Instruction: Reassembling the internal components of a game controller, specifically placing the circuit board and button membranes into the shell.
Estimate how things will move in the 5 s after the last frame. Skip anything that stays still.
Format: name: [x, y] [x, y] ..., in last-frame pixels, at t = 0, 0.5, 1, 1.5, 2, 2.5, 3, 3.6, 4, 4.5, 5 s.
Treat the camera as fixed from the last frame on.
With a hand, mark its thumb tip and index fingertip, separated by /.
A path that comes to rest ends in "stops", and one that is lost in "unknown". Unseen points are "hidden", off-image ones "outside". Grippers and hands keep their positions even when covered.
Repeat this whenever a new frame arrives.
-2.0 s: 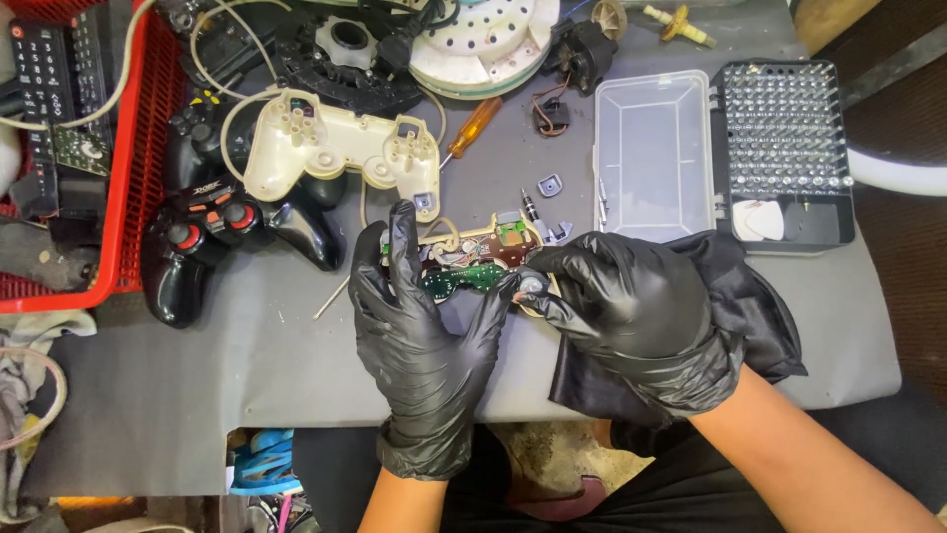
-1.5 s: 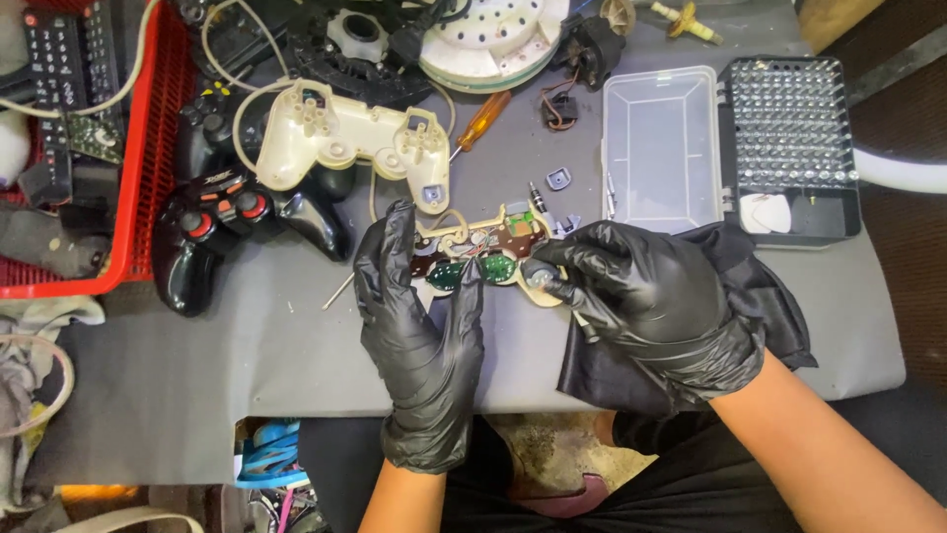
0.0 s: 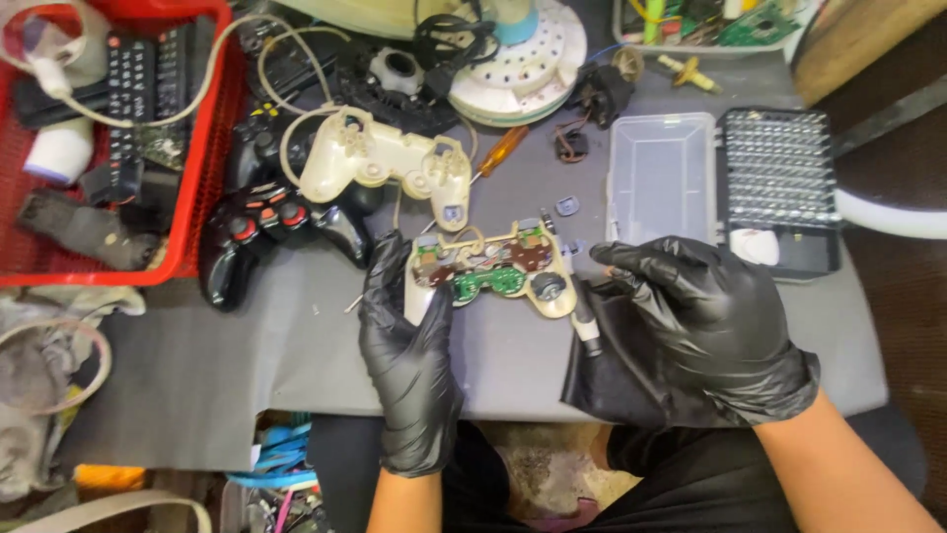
small round vibration motor: [547, 286] [548, 291] [548, 294] [561, 276] [570, 271] [555, 280] [542, 280] [540, 278] [543, 276] [545, 280] [551, 280]
left hand: [440, 285]/[396, 244] [427, 290]/[394, 255] [432, 284]/[401, 253] [434, 280]/[398, 252] [437, 280]/[402, 251] [439, 278]/[401, 254] [496, 286]/[477, 249] [483, 285]/[512, 254] [498, 288]/[508, 250] [492, 286]/[506, 250] [504, 293]/[510, 250]
right hand: [622, 282]/[605, 257] [595, 300]/[573, 270] [562, 326]/[575, 267] [544, 300]/[553, 261] [564, 285]/[562, 262] [578, 274]/[568, 265] [567, 275]/[566, 251] [573, 289]/[557, 260] [560, 288]/[553, 259] [554, 293]/[564, 255] [578, 280]/[568, 269]

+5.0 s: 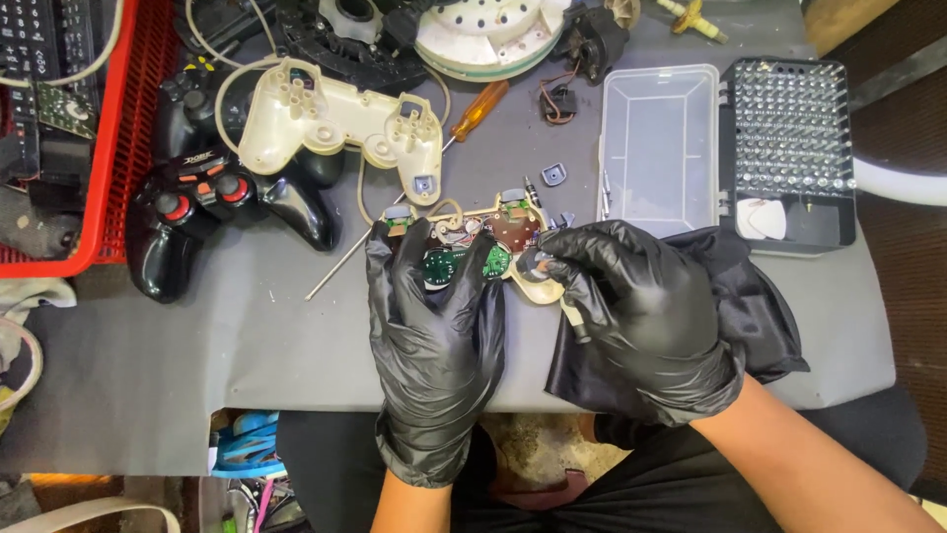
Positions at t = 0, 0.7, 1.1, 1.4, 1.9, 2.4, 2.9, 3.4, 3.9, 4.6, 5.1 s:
small round vibration motor: [533, 265] [536, 266] [528, 277] [526, 276] [526, 279] [525, 288] [527, 281] [536, 275] [536, 282] stops
left hand: [480, 278]/[486, 231] [528, 289]/[524, 227] [525, 278]/[511, 239] [529, 280]/[510, 246] [519, 281]/[507, 248] [516, 279]/[506, 253] [526, 294]/[510, 248] [369, 248]/[365, 211] [407, 268]/[379, 209] stops
right hand: [564, 263]/[553, 251] [561, 265]/[551, 246] [590, 274]/[575, 245] [580, 265]/[553, 258] [560, 268]/[549, 256] [555, 286]/[530, 273] [562, 289]/[540, 265] [557, 292]/[558, 252] [544, 293]/[533, 260] [538, 295]/[530, 262] [562, 269]/[556, 240]

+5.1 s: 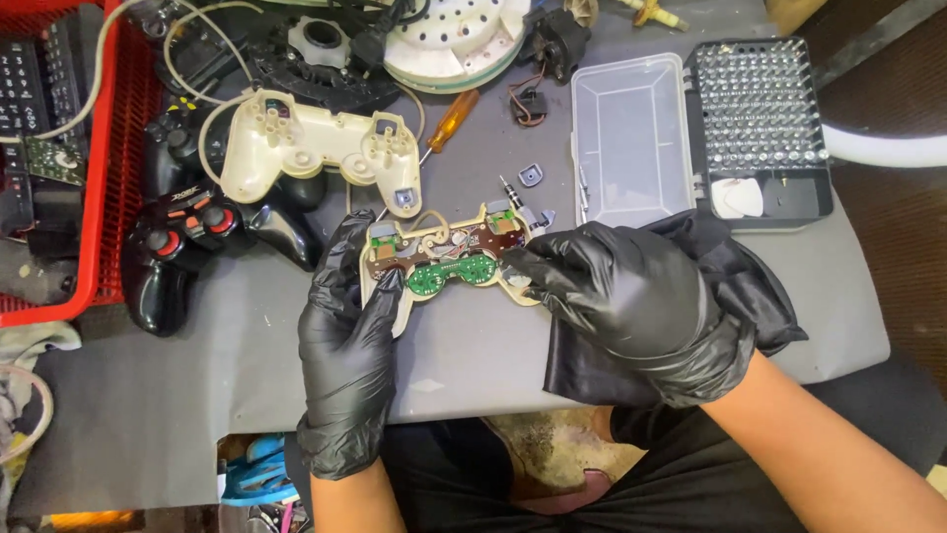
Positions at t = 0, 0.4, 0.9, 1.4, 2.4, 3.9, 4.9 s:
right hand: [543, 261]/[535, 233] [528, 258]/[546, 240] [543, 262]/[510, 234] [547, 287]/[521, 240] [557, 272]/[528, 241] [546, 275]/[535, 239] [563, 285]/[540, 257]

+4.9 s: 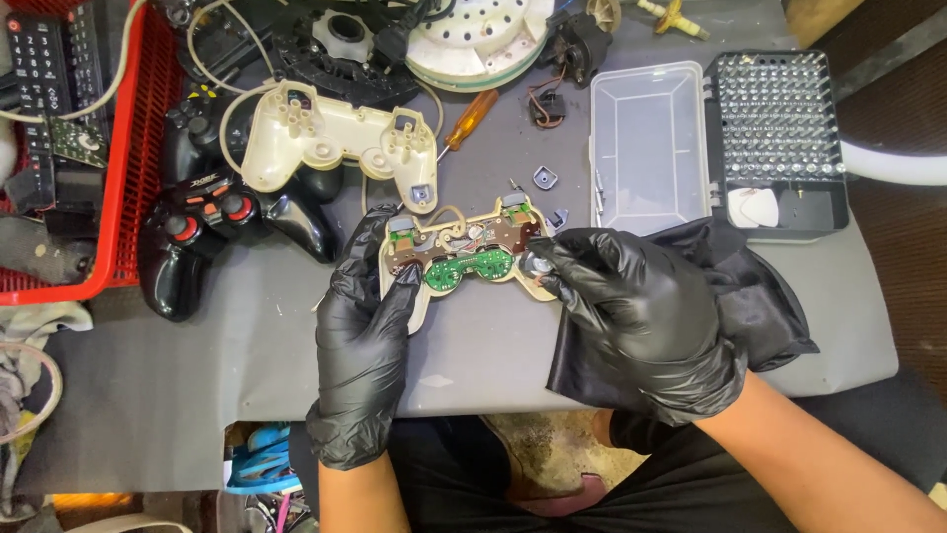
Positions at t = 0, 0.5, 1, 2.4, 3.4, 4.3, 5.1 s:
left hand: [411, 268]/[383, 214] [411, 271]/[383, 217] [412, 268]/[383, 214] [502, 259]/[509, 237] [522, 270]/[529, 230] [554, 278]/[525, 235] [553, 281]/[546, 237]
right hand: [575, 287]/[554, 257] [567, 272]/[555, 240] [558, 284]/[571, 241] [581, 290]/[558, 238] [574, 262]/[572, 245] [572, 291]/[553, 249] [565, 253]/[548, 236]

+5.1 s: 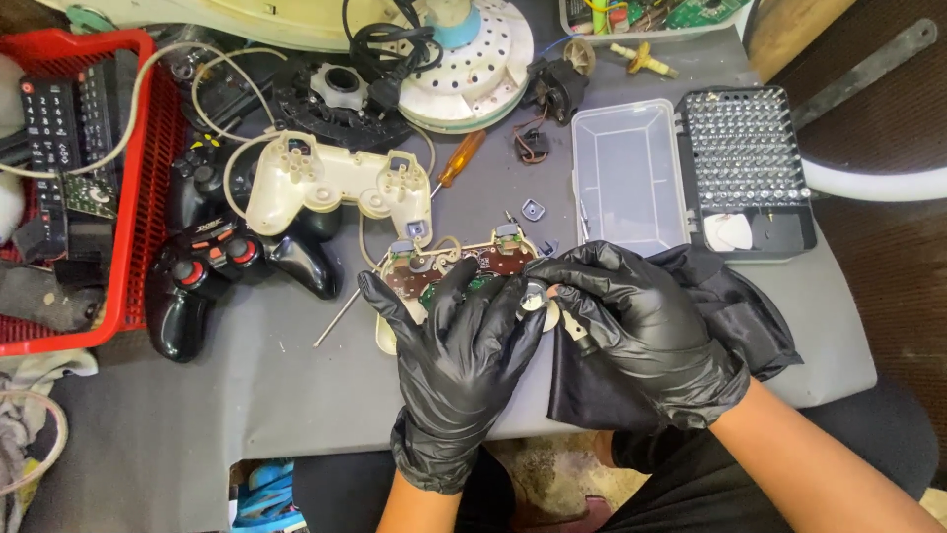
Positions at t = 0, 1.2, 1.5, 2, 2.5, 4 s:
small round vibration motor: [533, 296] [528, 295] [526, 295] [522, 297] [522, 314] [519, 315]
left hand: [539, 314]/[530, 274] [503, 307]/[495, 272] [480, 314]/[495, 275] [471, 318]/[498, 283] [474, 316]/[500, 289] [467, 356]/[495, 331]
right hand: [549, 288]/[532, 272] [542, 296]/[537, 278] [557, 299]/[528, 273] [554, 314]/[529, 277] [557, 308]/[531, 292] [527, 331]/[495, 292]

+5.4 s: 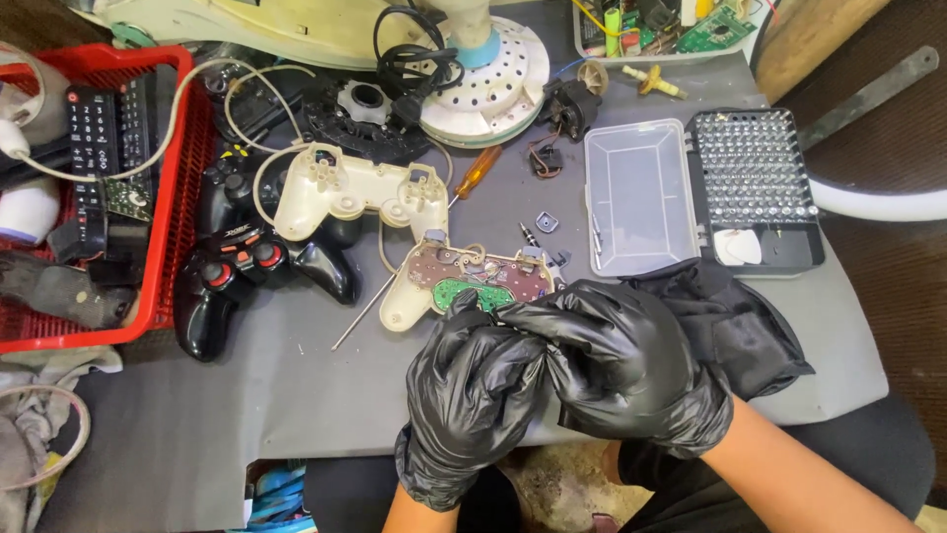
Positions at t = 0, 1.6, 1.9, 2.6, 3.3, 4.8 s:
left hand: [502, 361]/[530, 338] [522, 369]/[520, 345] [494, 321]/[498, 307] [526, 336]/[528, 292] [535, 318]/[517, 295] [553, 322]/[535, 288]
right hand: [542, 384]/[525, 330] [579, 357]/[541, 351] [599, 308]/[567, 295] [595, 322]/[572, 313] [580, 323]/[558, 303] [564, 336]/[552, 304]

